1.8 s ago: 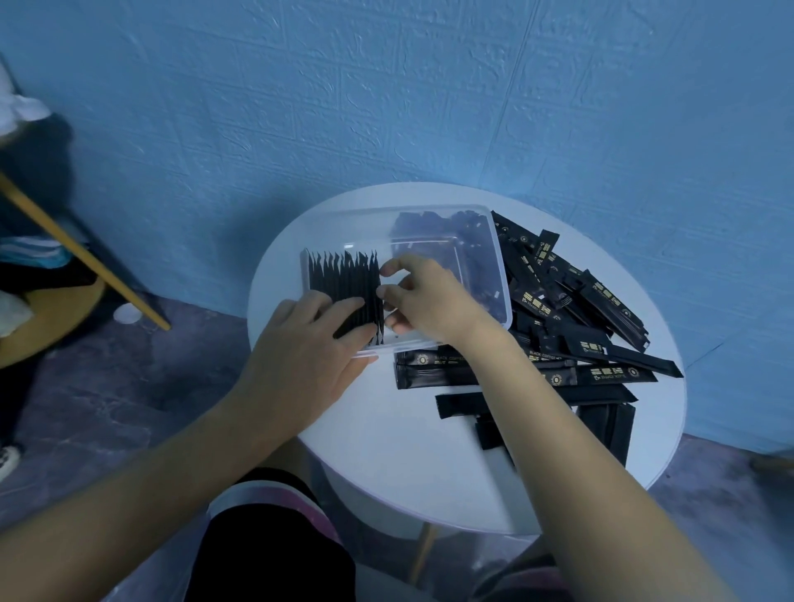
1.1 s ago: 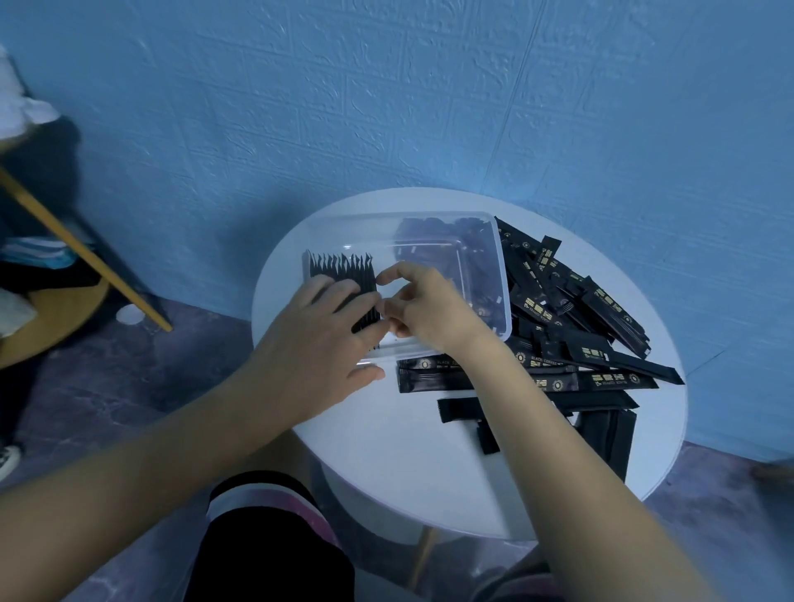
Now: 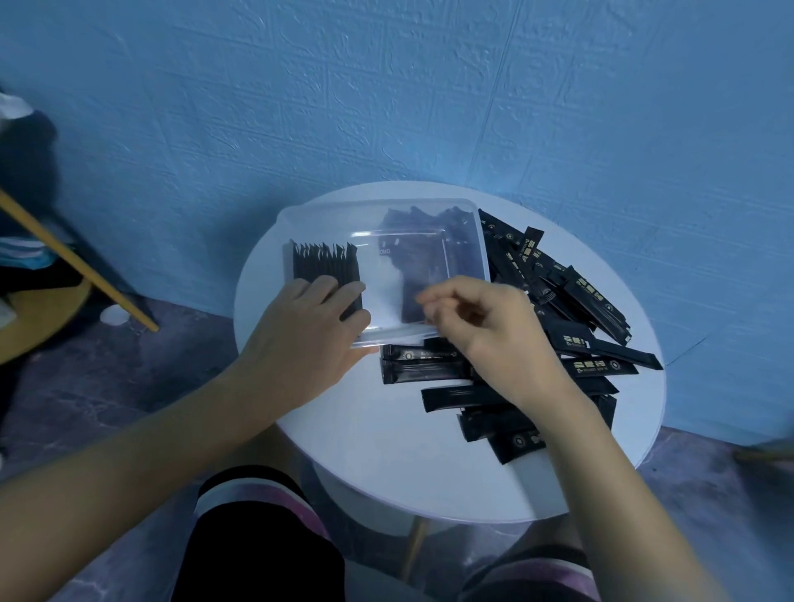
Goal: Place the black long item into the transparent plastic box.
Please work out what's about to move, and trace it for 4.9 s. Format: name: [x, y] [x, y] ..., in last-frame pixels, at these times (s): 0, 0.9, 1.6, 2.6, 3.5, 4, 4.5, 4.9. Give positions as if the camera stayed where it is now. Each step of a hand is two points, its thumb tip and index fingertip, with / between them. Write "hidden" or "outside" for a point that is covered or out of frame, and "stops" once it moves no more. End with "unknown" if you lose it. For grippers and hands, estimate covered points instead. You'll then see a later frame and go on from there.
bunch of black stick sachets: [437, 365] [427, 374] [433, 377] [375, 291] [370, 285] [366, 285] hidden hidden
bunch of black stick sachets: hidden hidden hidden [483, 421] [483, 421] [483, 421] [513, 418] [518, 423]
left hand: [370, 341]/[345, 321] [369, 338]/[345, 319] [364, 340]/[344, 318] [366, 343]/[347, 324] [364, 341]/[371, 302] [361, 341]/[351, 320] [361, 341]/[352, 315] [363, 343]/[356, 315]
right hand: [435, 310]/[418, 305] [417, 371]/[401, 367] [425, 382]/[410, 366] [373, 281]/[384, 277] [399, 289]/[375, 283] [415, 280]/[392, 275] [506, 415]/[496, 394] [526, 446]/[503, 406]

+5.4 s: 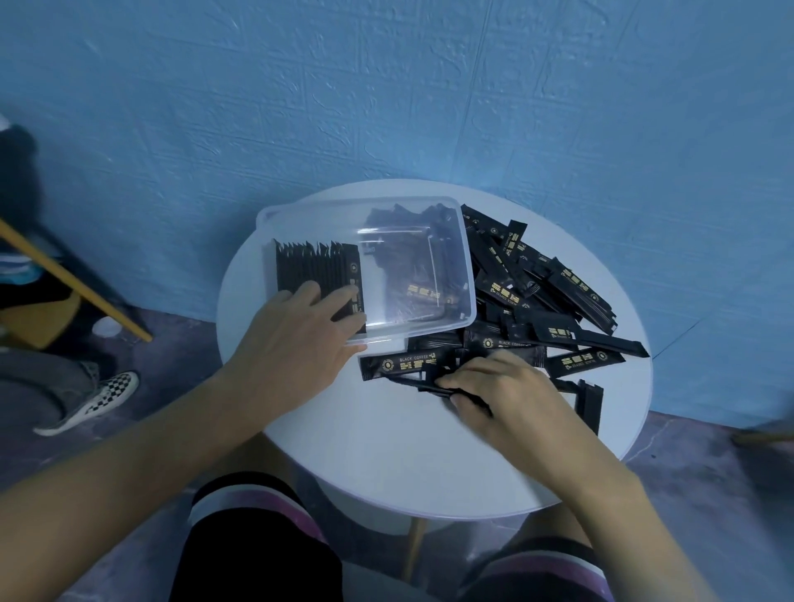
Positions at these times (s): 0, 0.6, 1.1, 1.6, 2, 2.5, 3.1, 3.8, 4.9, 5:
bunch of black stick sachets: [449, 392] [419, 268] [375, 281] [364, 289] [362, 289] [357, 285] hidden hidden hidden hidden
bunch of black stick sachets: [589, 408] [589, 408] [589, 408] [589, 408] [589, 408] [589, 408] [589, 408] [556, 431] [483, 397] [485, 397]
left hand: [351, 345]/[346, 320] [354, 345]/[344, 325] [357, 348]/[349, 326] [359, 344]/[357, 310] [353, 348]/[362, 315] [357, 348]/[350, 320] [362, 340]/[344, 317] [371, 342]/[355, 316] [363, 341]/[353, 315] [364, 341]/[354, 315]
right hand: [456, 398]/[440, 383] [436, 278]/[428, 280] [386, 279]/[398, 287] [384, 292]/[379, 305] [383, 296]/[373, 292] [413, 312]/[367, 302] [451, 317]/[430, 313] [572, 434]/[536, 396] [492, 408]/[478, 383] [489, 403]/[481, 385]

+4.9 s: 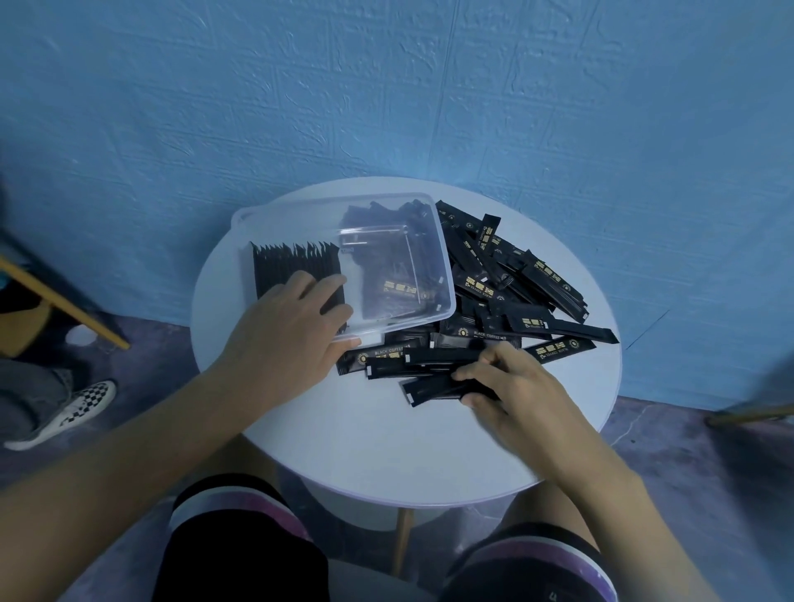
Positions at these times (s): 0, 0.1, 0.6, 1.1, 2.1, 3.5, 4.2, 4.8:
bunch of black stick sachets: [455, 386] [457, 385] [452, 376] [381, 258] [340, 280] hidden hidden hidden
bunch of black stick sachets: hidden hidden hidden [418, 356] [418, 356] [437, 355] [371, 266] [357, 283]
left hand: [340, 337]/[329, 311] [341, 337]/[330, 311] [344, 335]/[330, 312] [341, 343]/[327, 318] [345, 339]/[344, 293] [342, 333]/[337, 299] [340, 339]/[337, 301] [347, 338]/[356, 295]
right hand: [469, 398]/[455, 374] [465, 393]/[457, 376] [462, 361]/[458, 366] [398, 247]/[409, 258] [364, 279]/[360, 292] [444, 358]/[434, 348] [380, 247]/[388, 258] [382, 275]/[362, 275]

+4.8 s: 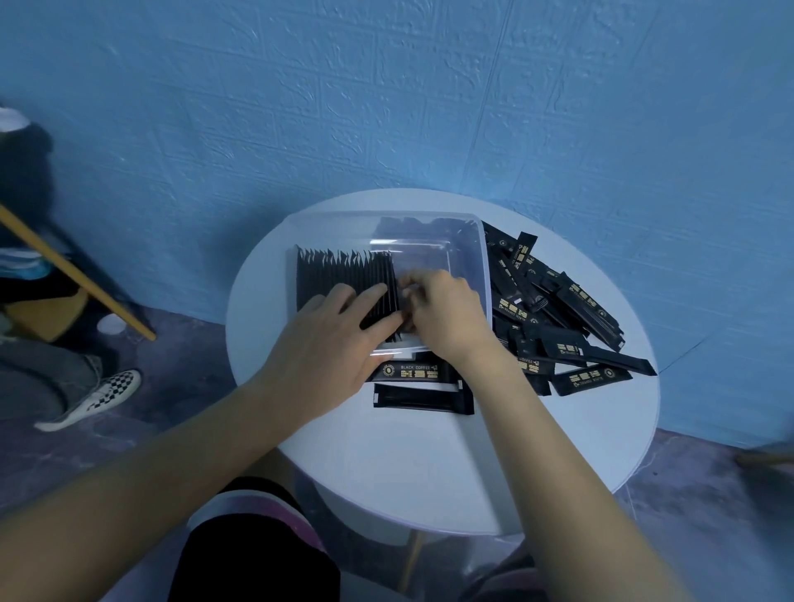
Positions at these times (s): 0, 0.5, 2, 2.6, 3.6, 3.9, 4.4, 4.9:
bunch of black stick sachets: [423, 397] [423, 397] [415, 390] [430, 266] [400, 298] [397, 299] [396, 301] hidden
left hand: [378, 351]/[390, 309] [380, 352]/[386, 317] [384, 342]/[384, 312] [381, 344]/[382, 312] [384, 358]/[390, 316] [396, 367]/[395, 313] [397, 359]/[392, 319] [393, 349]/[380, 313]
right hand: [417, 290]/[395, 288] [418, 298]/[396, 293] [423, 392]/[408, 366] [425, 268]/[446, 270] [403, 288]/[405, 295] [410, 298]/[401, 304] [421, 306]/[395, 299] [506, 355]/[496, 339]

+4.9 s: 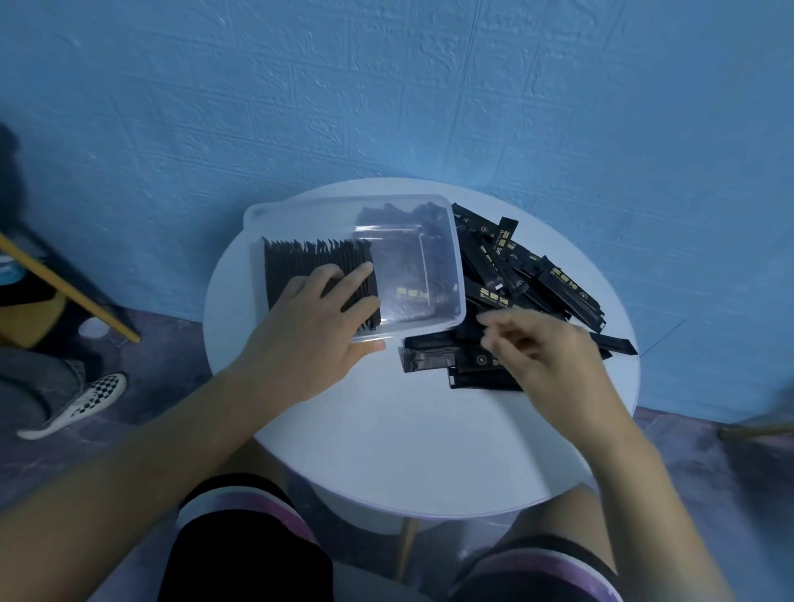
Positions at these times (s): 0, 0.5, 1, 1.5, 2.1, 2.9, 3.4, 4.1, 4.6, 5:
bunch of black stick sachets: [494, 377] [486, 372] [479, 365] [398, 269] [376, 282] [376, 282] hidden hidden hidden hidden
bunch of black stick sachets: [440, 359] [440, 359] [440, 359] [440, 359] [440, 359] [440, 359] [432, 358] [427, 370] [434, 366] [424, 263]
right hand: [486, 339]/[476, 323] [480, 385]/[473, 358] [466, 373]/[463, 361] [390, 256]/[405, 247] [385, 274]/[381, 273] [408, 294]/[385, 289] [438, 373]/[432, 349] [427, 377]/[421, 355] [426, 374]/[424, 364] [430, 269]/[441, 267]

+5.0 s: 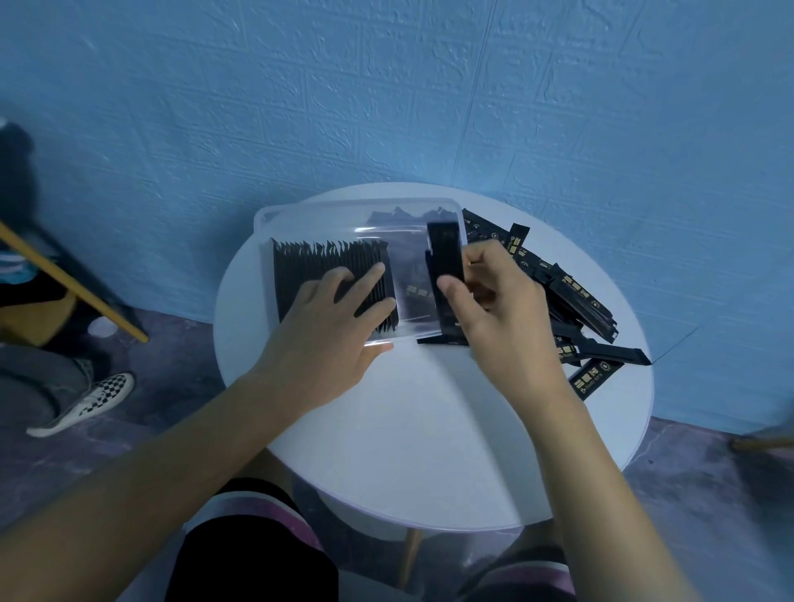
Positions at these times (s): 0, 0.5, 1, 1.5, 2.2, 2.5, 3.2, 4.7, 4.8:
bunch of black stick sachets: [448, 279] [399, 282] [393, 284] [394, 285] hidden hidden hidden hidden hidden
bunch of black stick sachets: [594, 376] [594, 376] [594, 376] [594, 376] [576, 389] [545, 383] [525, 390] [423, 262] [412, 258]
left hand: [378, 340]/[378, 301] [378, 338]/[375, 301] [377, 346]/[386, 299] [386, 346]/[390, 300] stops
right hand: [443, 278]/[455, 276] [405, 280]/[414, 267] [419, 296]/[393, 278] [416, 301]/[394, 283] [556, 388]/[551, 368] [541, 394]/[516, 369] [512, 395]/[507, 379] [420, 246]/[438, 271] [411, 246]/[425, 260]

